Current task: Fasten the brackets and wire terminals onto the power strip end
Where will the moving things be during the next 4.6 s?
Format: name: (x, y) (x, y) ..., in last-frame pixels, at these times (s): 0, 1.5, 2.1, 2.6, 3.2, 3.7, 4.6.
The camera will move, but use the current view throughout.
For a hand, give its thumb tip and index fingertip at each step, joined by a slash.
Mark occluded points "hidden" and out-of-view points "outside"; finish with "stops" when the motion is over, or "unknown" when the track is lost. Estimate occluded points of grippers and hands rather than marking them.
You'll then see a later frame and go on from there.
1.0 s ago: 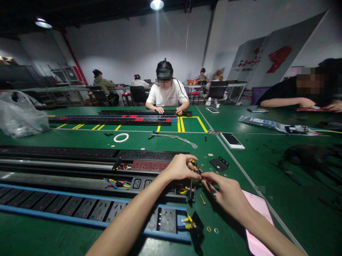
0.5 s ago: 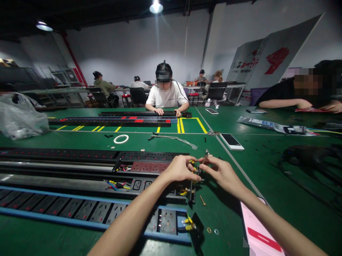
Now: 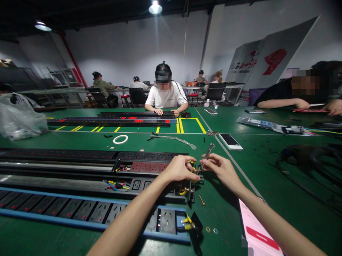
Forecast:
small silver wrench: (206, 156) (210, 182) (199, 160) (212, 172) (210, 186) (202, 157) (212, 177)
right hand: (201, 161)/(200, 159) (204, 179)/(202, 178) (195, 161)/(198, 160) (205, 175)/(204, 171) (206, 181)/(204, 181) (198, 163)/(198, 159) (207, 178)/(205, 175)

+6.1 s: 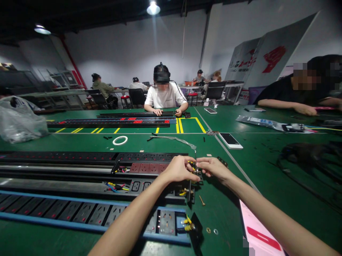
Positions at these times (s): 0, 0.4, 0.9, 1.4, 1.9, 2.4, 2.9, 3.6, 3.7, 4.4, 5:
small silver wrench: (196, 160) (211, 157) (213, 183) (213, 186) (211, 187) (207, 188) (200, 158) (211, 171) (212, 176) (207, 190) (203, 163)
right hand: (194, 164)/(195, 161) (205, 164)/(205, 157) (206, 182)/(202, 177) (207, 184)/(203, 177) (207, 183)/(202, 181) (207, 183)/(201, 184) (197, 164)/(197, 157) (205, 173)/(204, 169) (205, 177)/(204, 172) (206, 184)/(202, 183) (199, 169)/(199, 166)

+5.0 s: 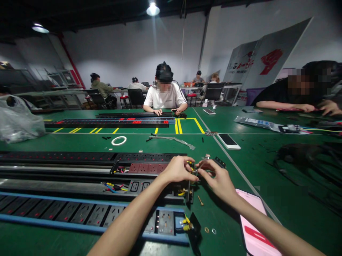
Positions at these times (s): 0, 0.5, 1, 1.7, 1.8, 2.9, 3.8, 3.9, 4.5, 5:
small silver wrench: (203, 164) (199, 158) (211, 179) (207, 193) (207, 193) (207, 185) (196, 159) (202, 155) (196, 203) (194, 206)
right hand: (199, 169)/(198, 166) (195, 162)/(198, 159) (205, 178)/(203, 173) (205, 185)/(202, 186) (206, 186)/(202, 187) (204, 183)/(201, 182) (193, 163)/(195, 160) (196, 161)/(199, 158) (206, 180)/(200, 180) (203, 203)/(197, 200)

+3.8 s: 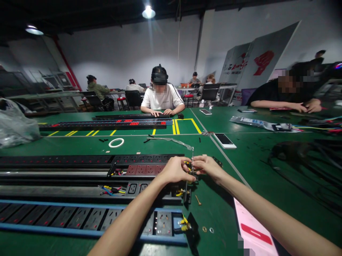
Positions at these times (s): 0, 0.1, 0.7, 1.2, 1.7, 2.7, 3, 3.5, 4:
small silver wrench: (193, 159) (198, 155) (194, 203) (192, 206) (206, 193) (211, 171) (209, 176) (206, 191) (202, 159)
right hand: (190, 163)/(192, 161) (193, 161)/(196, 158) (203, 180)/(197, 180) (200, 203)/(194, 200) (207, 192)/(199, 193) (203, 173)/(201, 172) (200, 176)/(198, 175) (205, 183)/(195, 181) (194, 165)/(194, 166)

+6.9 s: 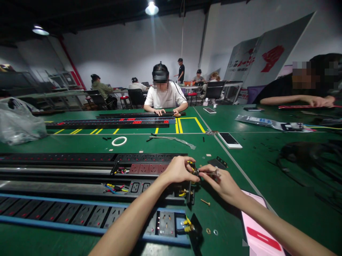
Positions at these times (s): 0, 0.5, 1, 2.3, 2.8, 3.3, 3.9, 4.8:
small silver wrench: (210, 173) (201, 159) (206, 176) (202, 161) (211, 174) (209, 166) (210, 153) (211, 162)
right hand: (201, 173)/(198, 173) (195, 159)/(198, 165) (201, 177)/(198, 175) (196, 159)/(199, 165) (202, 174)/(199, 173) (200, 169)/(198, 170) (208, 160)/(213, 164) (204, 170)/(212, 172)

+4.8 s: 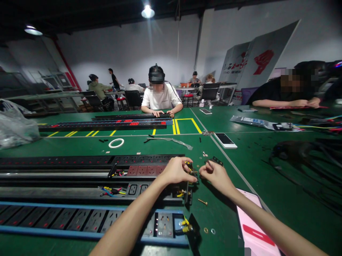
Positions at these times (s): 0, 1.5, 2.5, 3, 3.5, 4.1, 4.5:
right hand: (201, 170)/(209, 172) (197, 173)/(209, 174) (196, 172)/(211, 173) (197, 171)/(211, 173) (196, 165)/(204, 175) (208, 159)/(205, 171) (200, 156)/(201, 168)

